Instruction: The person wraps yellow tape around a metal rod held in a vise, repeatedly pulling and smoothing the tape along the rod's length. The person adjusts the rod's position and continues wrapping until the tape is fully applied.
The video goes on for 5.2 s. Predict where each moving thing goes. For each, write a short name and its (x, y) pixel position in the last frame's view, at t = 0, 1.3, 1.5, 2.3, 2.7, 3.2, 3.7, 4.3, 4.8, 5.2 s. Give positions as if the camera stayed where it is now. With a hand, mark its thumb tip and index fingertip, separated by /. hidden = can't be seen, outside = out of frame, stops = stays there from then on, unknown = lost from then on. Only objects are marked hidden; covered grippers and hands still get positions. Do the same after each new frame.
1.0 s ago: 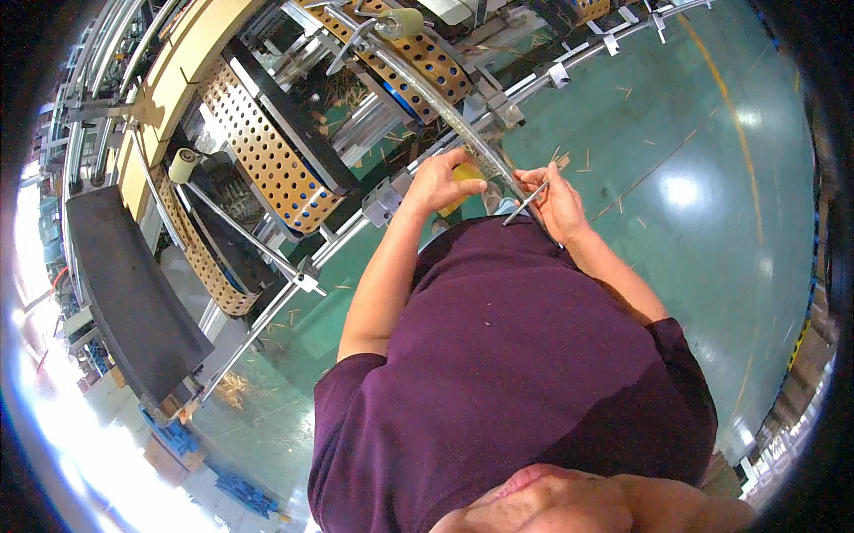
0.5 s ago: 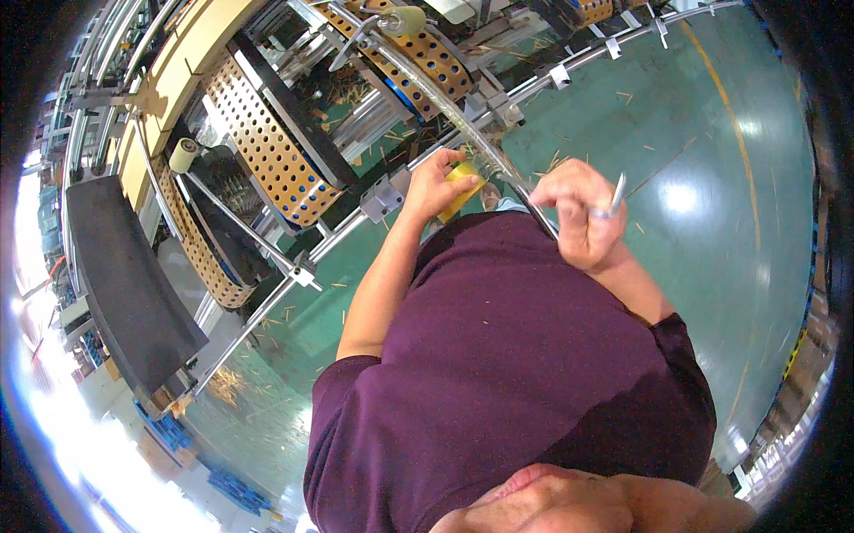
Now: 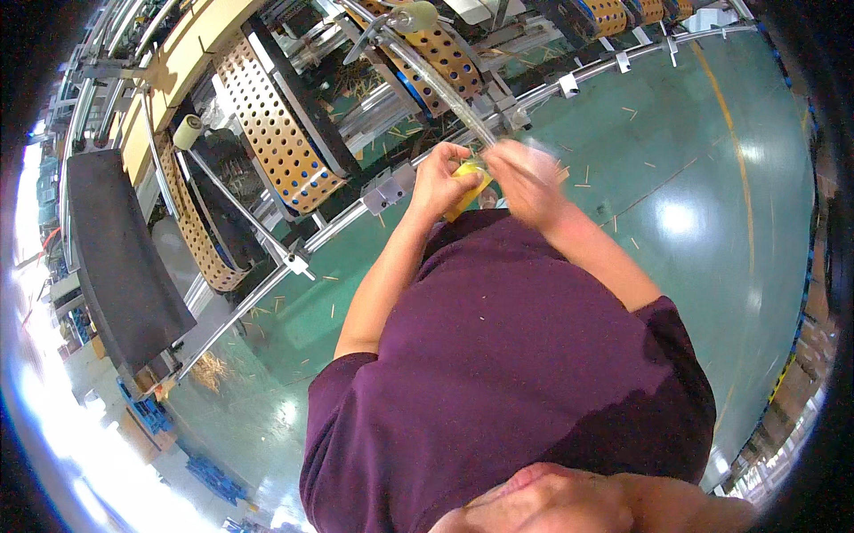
yellow tape roll: (466, 188) (242, 121) (252, 114) (245, 117) stops
metal rod assembly with pale green roller: (447, 96) (435, 76) (438, 77) (422, 92) (358, 86) (339, 96) (337, 92) (349, 105) (303, 88) (272, 76)
thin metal hex key: (524, 172) (523, 128) (525, 131) (521, 110) (517, 93) outside outside outside stops
left hand: (480, 178)/(466, 157) (268, 124)/(253, 103) (271, 127)/(258, 100) (431, 78)/(420, 77) (306, 30)/(328, 27) (316, 47)/(320, 54) (325, 53)/(328, 60) (340, 73)/(341, 78) (280, 42)/(284, 39) (243, 29)/(248, 26)
right hand: (513, 171)/(507, 179) (504, 169)/(509, 158) (501, 171)/(508, 158) (504, 171)/(506, 151) (497, 86)/(491, 59) (423, 4)/outside outside (413, 7)/(400, 1) (445, 188)/(449, 182) (409, 180)/(411, 185)

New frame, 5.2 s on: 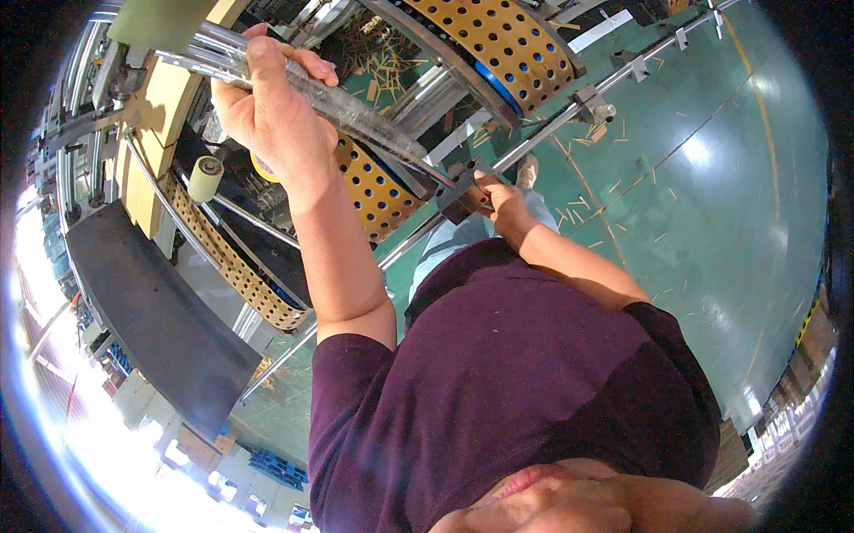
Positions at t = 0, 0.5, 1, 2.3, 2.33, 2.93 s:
metal rod assembly with pale green roller: (314, 96) (310, 95) (323, 88) (370, 94) (364, 79) (381, 78)
left hand: (260, 40)/(263, 33) (226, 49)/(239, 34) (258, 44)/(262, 32) (327, 40)/(331, 41) (331, 31)/(334, 35) (363, 36)/(365, 44)
right hand: (476, 175)/(477, 178) (492, 189)/(484, 161) (488, 160)/(482, 157) (495, 170)/(484, 166) (496, 169)/(486, 164) (507, 171)/(499, 174)

